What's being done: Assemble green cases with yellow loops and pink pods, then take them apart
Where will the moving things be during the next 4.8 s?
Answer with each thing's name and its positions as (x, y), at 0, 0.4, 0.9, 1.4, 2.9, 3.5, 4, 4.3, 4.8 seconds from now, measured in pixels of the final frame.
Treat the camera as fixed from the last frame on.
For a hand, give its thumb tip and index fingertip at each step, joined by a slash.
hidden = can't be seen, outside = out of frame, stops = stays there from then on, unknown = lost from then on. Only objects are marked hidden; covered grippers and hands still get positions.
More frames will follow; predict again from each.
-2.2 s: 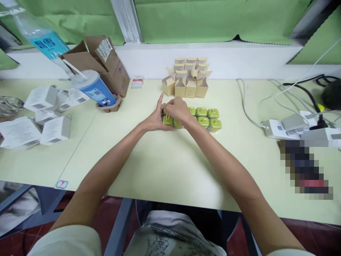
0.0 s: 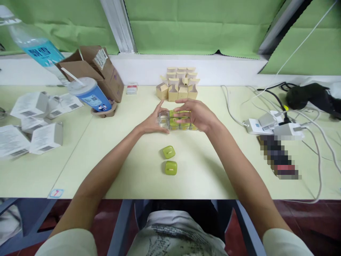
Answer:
green case with yellow loop: (174, 114) (174, 113) (174, 113) (181, 149) (185, 154) stops
green case with yellow loop: (174, 123) (174, 123) (175, 121) (186, 163) (191, 169) stops
green case with yellow loop: (185, 114) (185, 114) (185, 114) (185, 114) (196, 125) (198, 153) stops
green case with yellow loop: (184, 125) (184, 125) (184, 125) (184, 125) (202, 140) (204, 166) stops
green case with yellow loop: (194, 114) (194, 114) (194, 114) (194, 114) (194, 114) (194, 114) (198, 111) (200, 109) (205, 105)
green case with yellow loop: (196, 124) (196, 124) (196, 124) (196, 124) (196, 124) (196, 124) (196, 124) (197, 124) (209, 118)
left hand: (169, 134)/(164, 98) (175, 137)/(173, 96) (177, 130)/(172, 94) (179, 130)/(175, 95) (185, 132)/(186, 93) (187, 134)/(187, 92) (196, 133)/(197, 91) stops
right hand: (178, 112)/(177, 104) (169, 112)/(169, 110) (175, 107)/(173, 106) (182, 154)/(179, 150) (203, 128)/(199, 126) (209, 142)/(207, 139) (190, 109)/(193, 107) (191, 111)/(192, 111) (213, 105)/(209, 104)

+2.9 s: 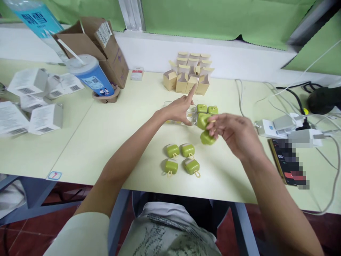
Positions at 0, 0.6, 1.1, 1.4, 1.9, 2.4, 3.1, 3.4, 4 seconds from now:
green case with yellow loop: (203, 121) (201, 151) stops
green case with yellow loop: (208, 137) (207, 165) stops
green case with yellow loop: (202, 108) (202, 108) (207, 105) (210, 103) (217, 99) (213, 148) (216, 153) stops
green case with yellow loop: (203, 120) (203, 120) (203, 120) (203, 120) (220, 114) (218, 162) (223, 170) stops
green case with yellow loop: (213, 110) (213, 110) (213, 110) (213, 110) (213, 110) (213, 110) (213, 110) (218, 113) (237, 120)
green case with yellow loop: (215, 122) (215, 122) (215, 122) (215, 122) (215, 122) (215, 122) (215, 122) (215, 121) (240, 136)
left hand: (190, 127)/(196, 83) (192, 129)/(197, 82) (202, 129)/(208, 82) (201, 128)/(207, 83) (200, 128)/(207, 84) (199, 126)/(206, 85) (212, 128)/(219, 84) (211, 125)/(221, 85) (214, 130)/(221, 88)
right hand: (213, 125)/(208, 122) (217, 141)/(214, 137) (199, 102)/(202, 100) (199, 105)/(201, 105) (227, 99)/(223, 97) (218, 151)/(214, 150) (222, 105)/(219, 102) (215, 107)/(212, 107) (248, 121)/(244, 120)

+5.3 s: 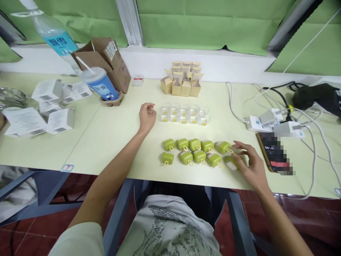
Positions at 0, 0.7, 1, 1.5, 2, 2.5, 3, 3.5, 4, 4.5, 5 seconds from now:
green case with yellow loop: (230, 161) (225, 154) stops
left hand: (153, 112)/(153, 106) (157, 108)/(153, 104) (164, 104)/(160, 99) (177, 117)/(165, 98) (182, 124)/(173, 96) (187, 124)/(195, 97) (190, 126)/(197, 98) (195, 122)/(199, 99) (191, 125)/(199, 97) (186, 126)/(193, 94) (170, 123)/(178, 95)
right hand: (232, 153)/(233, 142) (219, 156)/(225, 149) (236, 134)/(235, 126) (197, 125)/(198, 105) (195, 126)/(200, 103) (204, 125)/(201, 100) (203, 126)/(201, 106) (201, 124)/(202, 106) (200, 124)/(202, 106) (201, 125)/(204, 101) (206, 124)/(205, 108)

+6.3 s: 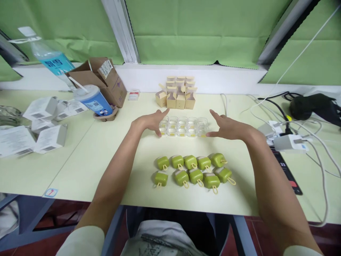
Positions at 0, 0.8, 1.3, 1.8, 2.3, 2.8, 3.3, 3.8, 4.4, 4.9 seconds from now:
green case with yellow loop: (163, 163) (163, 154) (160, 143) stops
green case with yellow loop: (160, 178) (160, 178) (160, 178) (160, 178) (157, 177) (153, 175) (149, 173) (179, 143) (176, 149) (175, 148)
green case with yellow loop: (177, 161) (178, 156) (174, 147) (172, 144) stops
green case with yellow loop: (182, 178) (182, 178) (182, 178) (182, 178) (185, 172) (172, 156) (170, 160) stops
green case with yellow loop: (190, 162) (190, 162) (190, 162) (190, 162) (192, 163) (184, 150) stops
green case with yellow loop: (196, 176) (196, 176) (196, 176) (196, 176) (197, 177) (183, 161) stops
green case with yellow loop: (204, 163) hidden hidden hidden (204, 164) (196, 150) stops
green case with yellow loop: (212, 181) (212, 181) (212, 181) (212, 181) (211, 180) (195, 163) (195, 166) stops
green case with yellow loop: (218, 160) (218, 160) (218, 160) (218, 160) (216, 160) (206, 148) (211, 150) stops
green case with yellow loop: (224, 174) hidden hidden hidden (222, 173) (207, 159) (209, 163) stops
pale pink pod: hidden hidden hidden hidden hidden hidden hidden (183, 145) (181, 153) (181, 152)
left hand: (160, 136)/(169, 109) (164, 150)/(165, 147) (164, 146)/(163, 139) (162, 149)/(162, 137) (186, 181)/(193, 164) (175, 164)/(181, 151) (160, 176)/(161, 162) (181, 155)/(177, 129) (178, 157)/(181, 139) (174, 152)/(181, 138)
right hand: (205, 132)/(210, 108) (181, 154)/(175, 154) (175, 150)/(174, 148) (178, 146)/(174, 135) (205, 188)/(210, 160) (192, 168)/(201, 147) (204, 184)/(203, 173) (180, 146)/(177, 132) (180, 156)/(178, 145) (179, 157)/(177, 144)

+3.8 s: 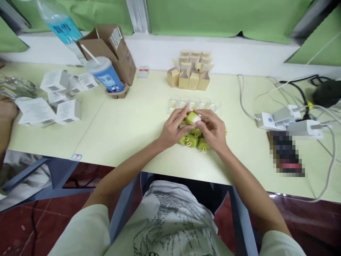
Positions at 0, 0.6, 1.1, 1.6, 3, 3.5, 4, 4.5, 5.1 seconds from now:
green case with yellow loop: (172, 123) (172, 123) (172, 123) (172, 123) (172, 123) (172, 123) (174, 122) (170, 120) (167, 117)
green case with yellow loop: (192, 119) (189, 124) (187, 125) (188, 123) (170, 110) (161, 132) (169, 139) stops
pale pink pod: (197, 121) (195, 128) (193, 128) (195, 126) (224, 102) stops
pale pink pod: hidden hidden hidden hidden (173, 125) (173, 125) (172, 124) (171, 123) (169, 117)
left hand: (194, 129)/(193, 103) (191, 132)/(196, 113) (186, 128)/(194, 114) (188, 129)/(194, 113) (168, 117)/(175, 105) (159, 136)/(166, 126) (174, 124)/(174, 120) (166, 120)/(162, 119) (171, 119)/(166, 114)
right hand: (193, 122)/(192, 108) (192, 132)/(194, 118) (190, 133)/(191, 118) (191, 131)/(192, 117) (222, 106)/(220, 101) (226, 96)/(222, 90) (224, 95)/(218, 89) (218, 96)/(213, 92) (207, 98)/(202, 91)

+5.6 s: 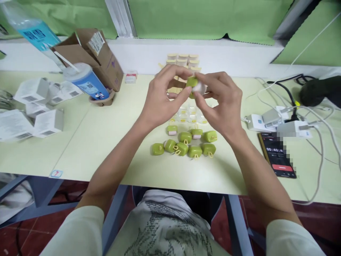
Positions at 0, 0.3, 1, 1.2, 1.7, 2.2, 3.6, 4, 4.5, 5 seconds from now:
green case with yellow loop: (192, 83) (188, 92) (182, 94) (181, 92) (163, 112) (155, 138) stops
green case with yellow loop: (172, 130) (172, 130) (172, 130) (172, 130) (172, 130) (172, 130) (173, 129) (175, 130) (177, 128) (185, 92)
pale pink pod: (199, 87) (194, 98) (191, 97) (191, 91) (217, 77) (226, 105) (220, 109) (220, 109) (220, 109) hidden
left hand: (193, 88)/(194, 78) (196, 90)/(194, 87) (190, 92)/(196, 81) (192, 88)/(195, 85) (175, 111)/(167, 113) (163, 139)/(162, 131) (168, 133)/(164, 128) (174, 131)/(170, 127) (176, 127)/(178, 123) (196, 94)/(183, 93)
right hand: (188, 95)/(188, 71) (180, 106)/(182, 81) (186, 97)/(184, 93) (189, 95)/(190, 86) (215, 74)/(214, 68) (225, 107)/(222, 105) (213, 115)/(211, 106) (238, 110)/(230, 104) (233, 90)/(229, 90) (183, 105)/(183, 87)

